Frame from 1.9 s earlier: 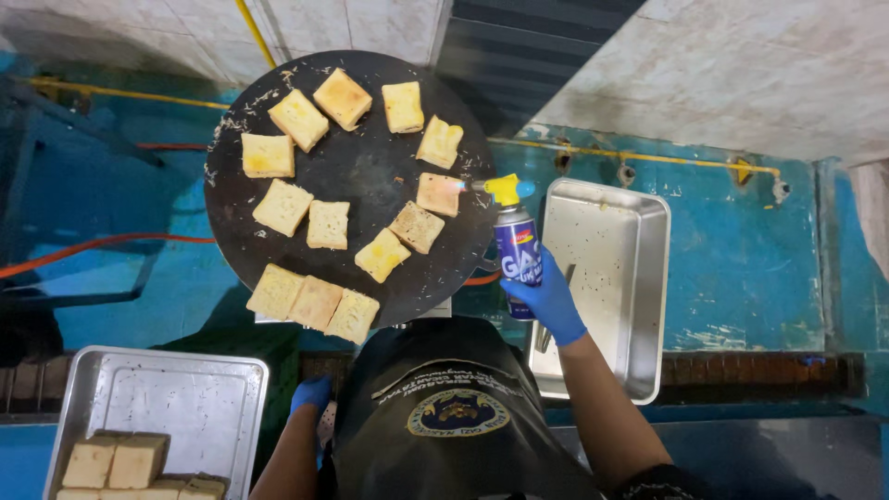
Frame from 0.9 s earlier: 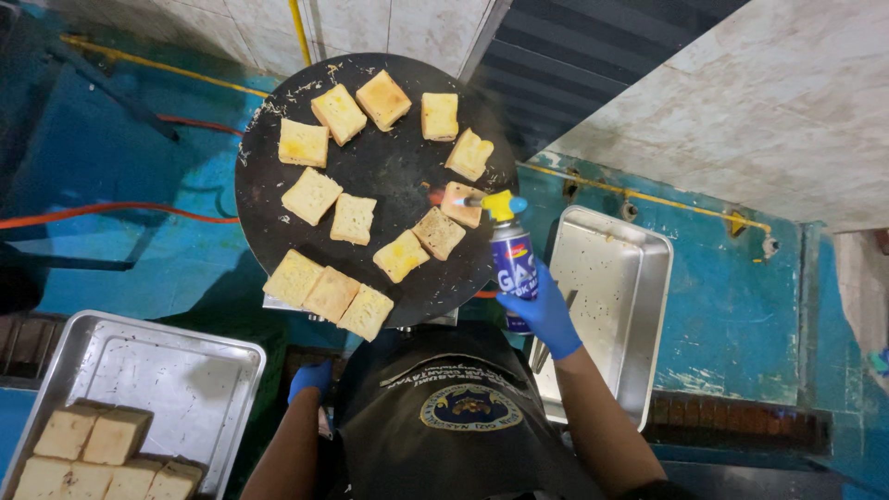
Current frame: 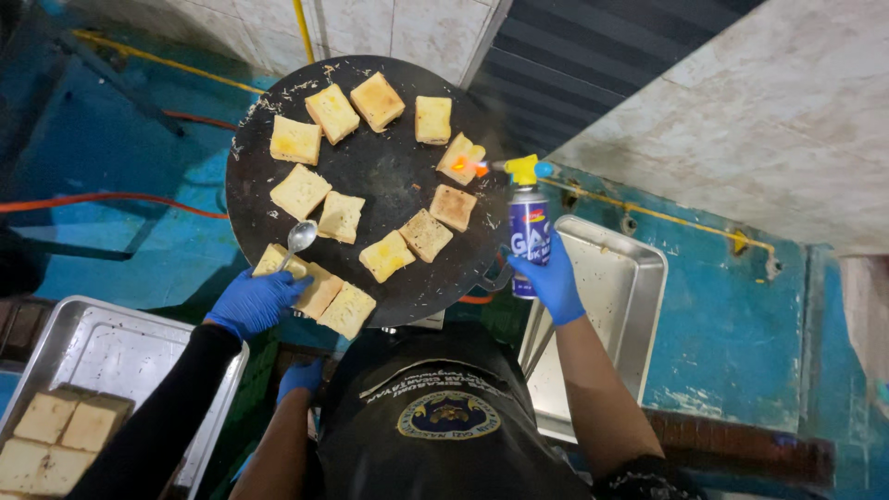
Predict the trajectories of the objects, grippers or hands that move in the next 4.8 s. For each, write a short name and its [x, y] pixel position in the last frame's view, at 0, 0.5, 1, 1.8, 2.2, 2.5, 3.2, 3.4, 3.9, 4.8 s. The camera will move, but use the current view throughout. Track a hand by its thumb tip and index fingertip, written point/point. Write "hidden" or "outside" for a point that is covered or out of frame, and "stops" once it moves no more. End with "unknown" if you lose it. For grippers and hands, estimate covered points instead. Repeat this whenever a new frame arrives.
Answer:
blue gas canister torch with yellow head: [528, 226] [556, 225] [572, 208] [564, 205] [568, 208] [571, 213] [522, 141] [517, 141] [526, 135] [537, 149]
left hand: [327, 345]/[310, 364] [341, 387]/[331, 403] [348, 385]/[345, 397] [354, 398]/[349, 410] [361, 380]/[354, 390] [363, 374]/[356, 384] [354, 390]/[351, 403] [351, 396]/[346, 408] [348, 399]/[343, 413] [355, 394]/[346, 409]
right hand: [514, 259]/[534, 226] [546, 259]/[558, 224] [563, 242]/[577, 206] [555, 245]/[565, 205] [559, 245]/[572, 205] [565, 249]/[575, 211] [518, 178]/[530, 132] [513, 179]/[524, 134] [521, 173]/[533, 129] [531, 184]/[539, 145]

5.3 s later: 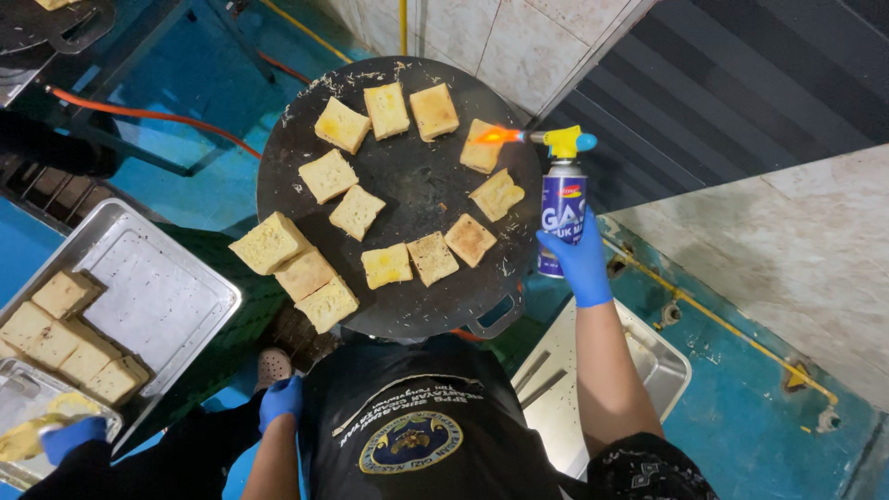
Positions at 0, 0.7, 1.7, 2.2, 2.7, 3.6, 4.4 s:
blue gas canister torch with yellow head: [563, 203] [527, 208] [502, 196] [504, 178] [488, 175] [492, 153] [456, 196]
left hand: [300, 368]/[295, 372] [295, 379]/[286, 386] [296, 383]/[284, 387] [288, 387]/[283, 393] [285, 390]/[279, 396] [283, 394]/[279, 400] [280, 397]/[279, 393]
right hand: [541, 235]/[565, 203] [511, 243]/[535, 202] [485, 233]/[513, 188] [486, 213]/[515, 170] [472, 214]/[499, 168] [473, 190]/[502, 150] [439, 232]/[465, 193]

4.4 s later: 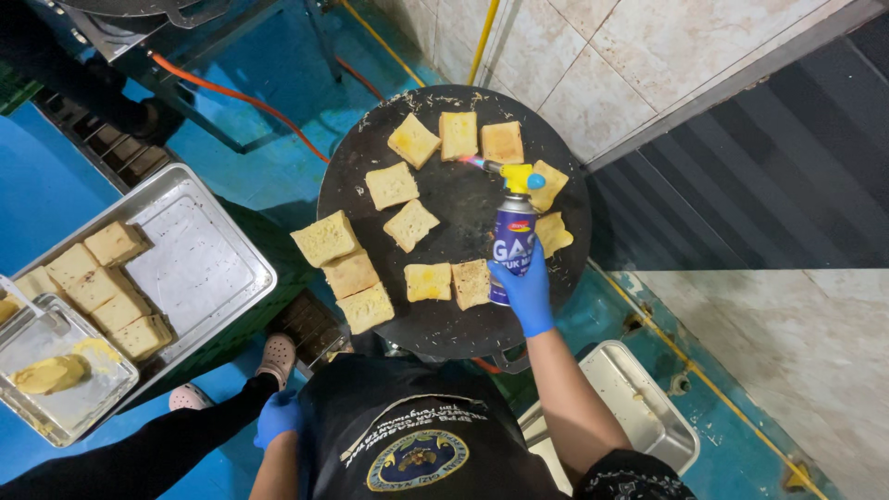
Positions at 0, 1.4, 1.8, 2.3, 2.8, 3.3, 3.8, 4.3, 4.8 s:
blue gas canister torch with yellow head: [514, 235] [524, 202] [509, 202] [512, 185] [483, 215] [481, 207] [472, 183] [459, 180] [474, 209]
left hand: [297, 389]/[295, 385] [286, 402]/[279, 404] [287, 399]/[278, 402] [287, 401]/[281, 404] [284, 399]/[279, 402] [282, 403]/[278, 407] [279, 407]/[276, 409] [277, 416]/[274, 419] [277, 385]/[272, 389]
right hand: [492, 265]/[522, 233] [500, 233]/[529, 203] [487, 235]/[511, 205] [491, 216]/[524, 184] [469, 250]/[491, 209] [467, 245]/[488, 203] [458, 219]/[479, 179] [446, 217]/[471, 174] [457, 243]/[485, 203]

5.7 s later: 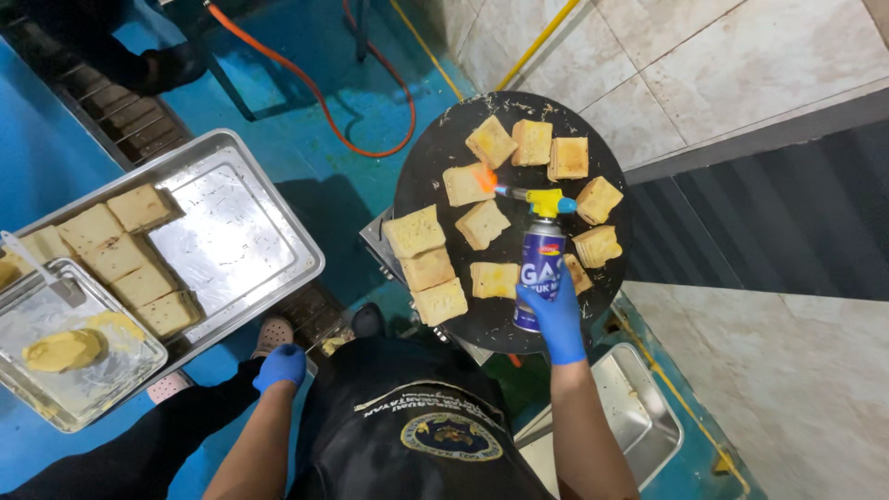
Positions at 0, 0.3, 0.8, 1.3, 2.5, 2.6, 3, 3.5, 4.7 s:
blue gas canister torch with yellow head: [542, 258] [534, 258] [529, 269] [522, 253] [489, 273] [484, 270] [474, 265] [539, 275] [531, 307]
right hand: [520, 288]/[546, 258] [513, 289]/[539, 259] [509, 300]/[534, 271] [501, 287]/[529, 254] [479, 317]/[513, 259] [474, 310]/[509, 252] [470, 305]/[501, 246] [519, 307]/[547, 272] [517, 343]/[547, 303]

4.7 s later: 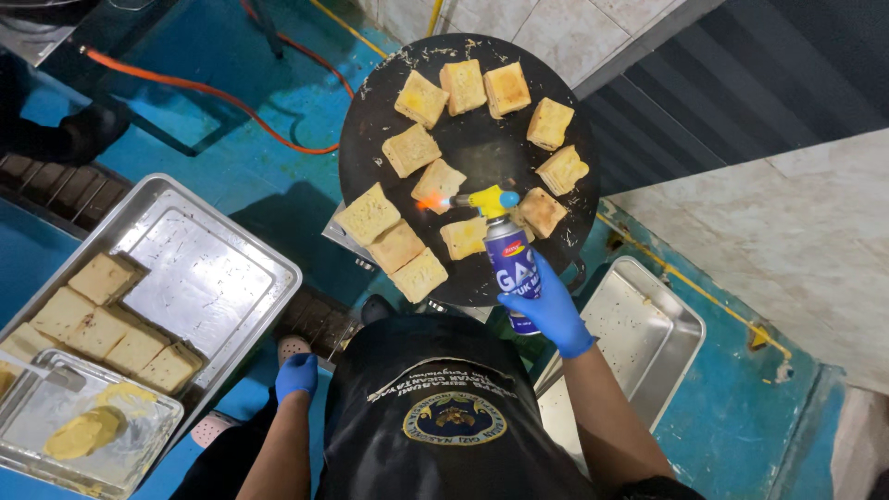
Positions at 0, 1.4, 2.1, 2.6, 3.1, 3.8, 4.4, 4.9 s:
blue gas canister torch with yellow head: [508, 257] [528, 261] [550, 302] [568, 322] [571, 314] [577, 298] [577, 304] [579, 325]
left hand: [317, 344]/[313, 346] [333, 347]/[331, 347] [362, 366]/[356, 367] [371, 377]/[363, 377] [381, 364]/[375, 362] [386, 363]/[378, 366] [386, 360]/[381, 360] [391, 349]/[386, 356]
right hand: [504, 297]/[524, 248] [517, 296]/[533, 258] [545, 342]/[558, 291] [567, 364]/[576, 310] [567, 357]/[578, 305] [569, 338]/[584, 292] [570, 344]/[586, 296] [573, 363]/[587, 313]

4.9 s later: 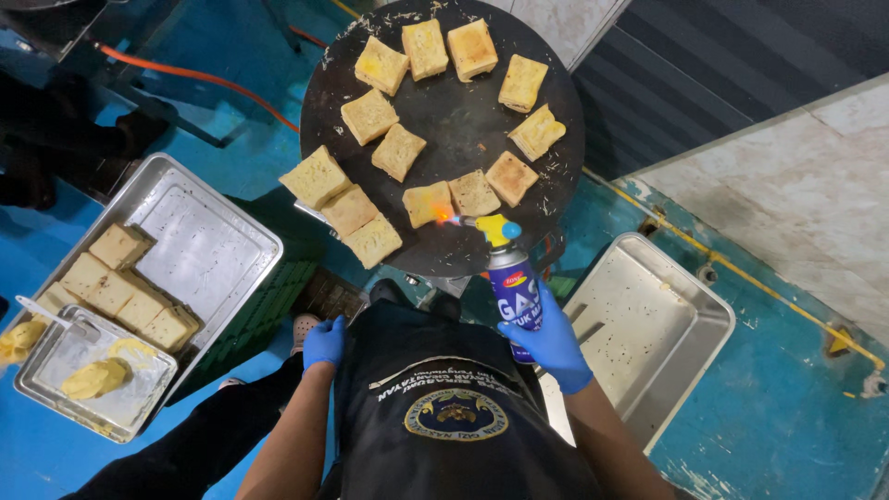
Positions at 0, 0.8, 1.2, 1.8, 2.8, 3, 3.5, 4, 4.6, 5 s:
blue gas canister torch with yellow head: [513, 286] [472, 295] [515, 302] [490, 334] outside outside outside hidden hidden hidden
metal tongs: [578, 329] [578, 329] [578, 329] [578, 329] [578, 329] [578, 329] [578, 329] [578, 329] [575, 355] [475, 292]
left hand: [344, 313]/[344, 321] [442, 335]/[449, 321] [492, 327]/[500, 298] [471, 372]/[483, 325] outside outside [406, 395]/[401, 363] [387, 414]/[380, 387] [372, 368]/[365, 348] [428, 306]/[425, 303]
right hand: [500, 326]/[526, 274] [461, 337]/[493, 283] [480, 331]/[521, 304] [506, 374]/[527, 363] outside outside outside [536, 380]/[576, 384] [562, 356]/[569, 354] [476, 321]/[471, 322]

